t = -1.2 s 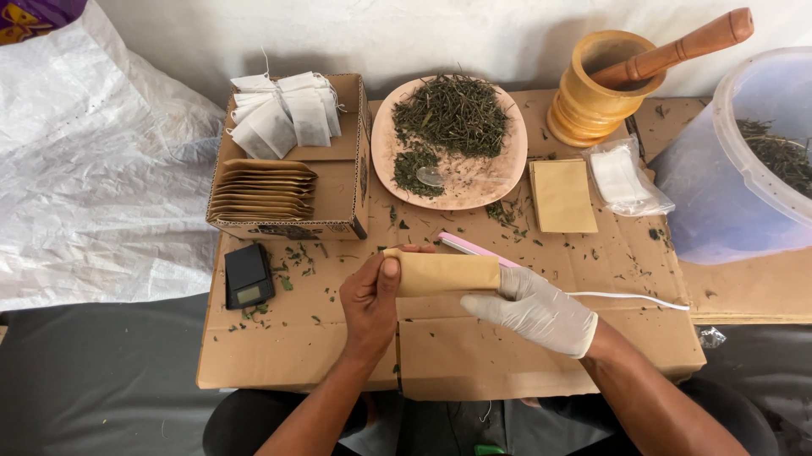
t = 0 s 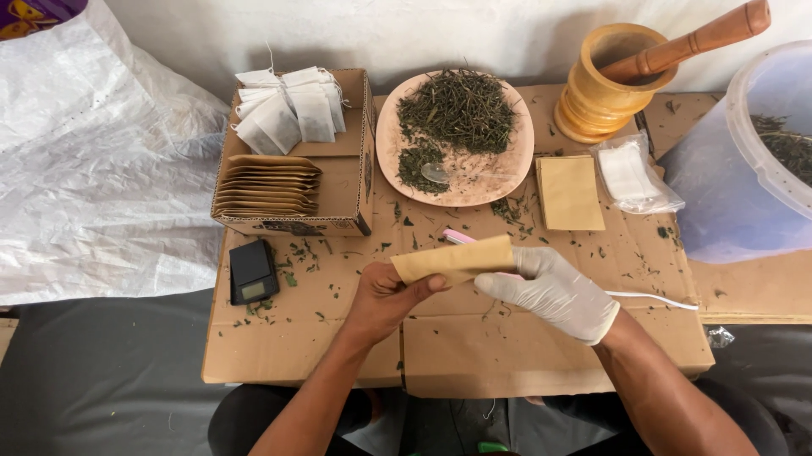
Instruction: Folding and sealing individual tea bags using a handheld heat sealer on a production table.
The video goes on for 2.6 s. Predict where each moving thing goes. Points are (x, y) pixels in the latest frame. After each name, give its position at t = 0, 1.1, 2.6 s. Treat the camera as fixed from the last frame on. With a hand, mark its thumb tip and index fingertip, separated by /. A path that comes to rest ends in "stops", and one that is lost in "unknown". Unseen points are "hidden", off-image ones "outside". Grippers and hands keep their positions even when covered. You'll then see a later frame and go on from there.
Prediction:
brown kraft paper pouch: (453, 261) (458, 263) (448, 300)
left hand: (439, 283)/(443, 263) (445, 283)/(447, 270) (429, 266)/(428, 273)
right hand: (479, 286)/(463, 260) (463, 279)/(484, 273) (459, 262)/(460, 262)

